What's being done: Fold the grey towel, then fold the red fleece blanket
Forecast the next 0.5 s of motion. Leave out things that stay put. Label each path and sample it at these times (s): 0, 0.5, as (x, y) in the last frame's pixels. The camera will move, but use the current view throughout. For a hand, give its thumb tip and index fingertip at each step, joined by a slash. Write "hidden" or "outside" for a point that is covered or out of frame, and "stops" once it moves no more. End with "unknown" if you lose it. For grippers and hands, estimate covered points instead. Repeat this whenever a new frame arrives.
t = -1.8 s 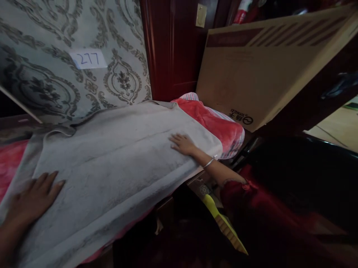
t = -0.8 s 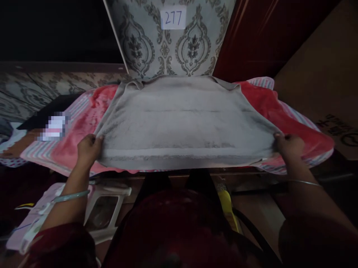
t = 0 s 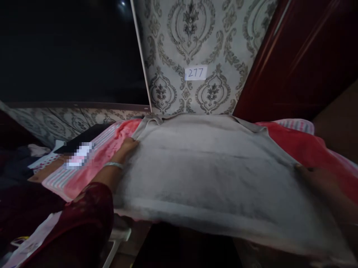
left hand: (138, 142)/(136, 145) (147, 124)/(144, 125)
right hand: (297, 163)/(297, 170) (268, 136)/(273, 141)

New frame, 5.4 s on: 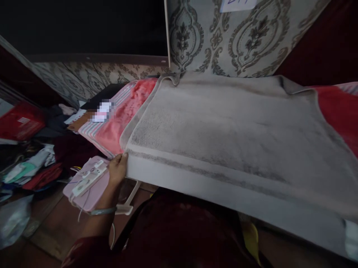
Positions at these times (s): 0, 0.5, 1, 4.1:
grey towel: (232, 141) (202, 134) (209, 130) (228, 132)

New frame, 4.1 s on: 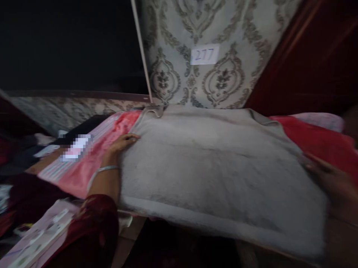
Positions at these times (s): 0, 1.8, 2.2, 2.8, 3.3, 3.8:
grey towel: (213, 167) (193, 164) (205, 166) (195, 159) (197, 159) (195, 164)
left hand: (139, 141)/(138, 139) (131, 132)/(132, 131) (135, 131)/(133, 131) (161, 141)/(160, 140) (159, 137)/(157, 139) (153, 141)/(151, 143)
right hand: (301, 164)/(300, 155) (313, 159)/(309, 157) (321, 160)/(317, 160) (267, 156)/(266, 151) (269, 153)/(268, 155) (268, 155)/(265, 158)

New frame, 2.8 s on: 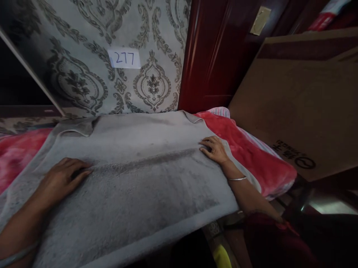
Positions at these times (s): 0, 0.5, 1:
left hand: (90, 171)/(90, 169) (85, 167)/(84, 170) (76, 175)/(75, 178)

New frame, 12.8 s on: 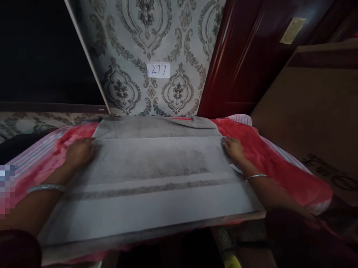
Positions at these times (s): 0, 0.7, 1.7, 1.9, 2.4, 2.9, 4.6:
grey towel: (157, 170) (166, 164) (169, 164) (168, 166) (162, 181) stops
right hand: (223, 143)/(221, 139) (206, 139)/(205, 140) (184, 158)/(182, 146) (183, 164)/(181, 151) (207, 200)/(202, 181) (215, 202)/(206, 189) (212, 195)/(206, 175)

